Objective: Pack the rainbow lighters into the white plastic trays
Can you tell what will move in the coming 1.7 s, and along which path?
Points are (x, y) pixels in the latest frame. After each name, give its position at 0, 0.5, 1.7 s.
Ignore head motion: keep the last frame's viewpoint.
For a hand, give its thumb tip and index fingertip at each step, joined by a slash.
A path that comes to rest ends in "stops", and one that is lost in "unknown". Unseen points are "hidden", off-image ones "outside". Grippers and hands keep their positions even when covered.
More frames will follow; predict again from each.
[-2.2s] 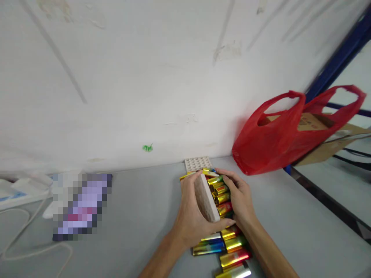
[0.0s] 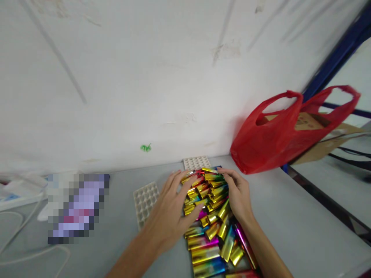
bunch of rainbow lighters: (212, 216) (208, 210) (213, 208)
left hand: (199, 201)/(199, 177) (247, 257)/(247, 251) (255, 261)/(246, 261)
right hand: (225, 173)/(218, 172) (228, 172)/(221, 170) (236, 171)/(232, 173)

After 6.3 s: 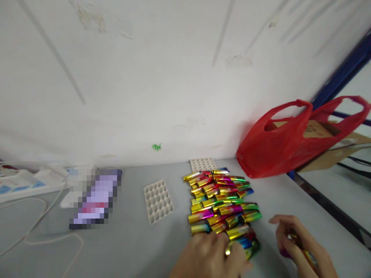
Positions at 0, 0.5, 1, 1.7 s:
bunch of rainbow lighters: (221, 208) (223, 219) (222, 219) (218, 218)
left hand: (239, 259)/(230, 254) (216, 191)/(221, 184) (219, 193)/(221, 185) (181, 195)/(185, 184)
right hand: (281, 234)/(273, 221) (230, 181)/(229, 181) (226, 191)/(224, 195) (223, 196)/(219, 197)

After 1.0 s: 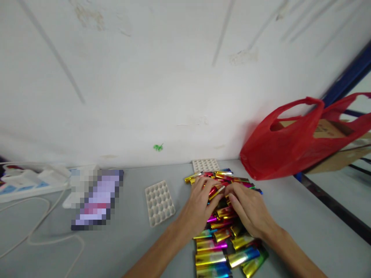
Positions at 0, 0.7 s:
left hand: (222, 195)/(224, 187) (182, 196)/(186, 185)

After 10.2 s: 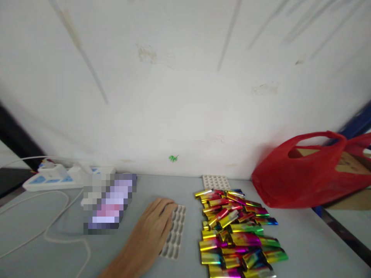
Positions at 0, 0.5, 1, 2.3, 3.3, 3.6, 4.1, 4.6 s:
gold rainbow lighter: (204, 193) (204, 193) (204, 193) (204, 195) (254, 184) (249, 193) (242, 189) (231, 193)
left hand: (170, 214)/(180, 208) (171, 215)/(179, 208) (174, 218)/(183, 210) (177, 222)/(188, 216) (177, 221)/(188, 214) (177, 222)/(187, 215) (179, 222)/(185, 210) (176, 220)/(183, 209)

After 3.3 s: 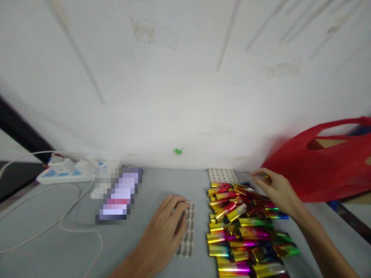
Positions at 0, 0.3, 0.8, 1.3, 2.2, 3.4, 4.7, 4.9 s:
gold rainbow lighter: (264, 178) (259, 187) (251, 182) (240, 187) hidden hidden hidden hidden
red and gold lighter: (227, 210) (227, 210) (227, 210) (227, 210) (227, 210) (224, 213) (246, 199) (247, 201)
left hand: (184, 214)/(195, 207) (184, 215)/(194, 208) (185, 215)/(192, 203) stops
right hand: (252, 177)/(251, 178) (246, 188)/(245, 186) (243, 183)/(237, 173) (237, 188)/(235, 189) (239, 198)/(236, 199) (225, 223)/(223, 217) (232, 200)/(229, 200) (232, 204)/(232, 205)

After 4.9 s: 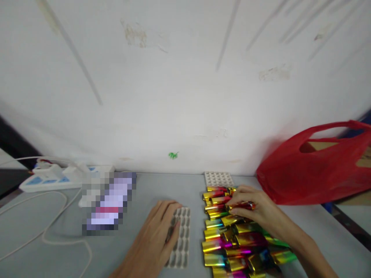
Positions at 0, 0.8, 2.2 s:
right hand: (229, 209)/(228, 210) (232, 211)/(234, 214) (211, 231)/(216, 224)

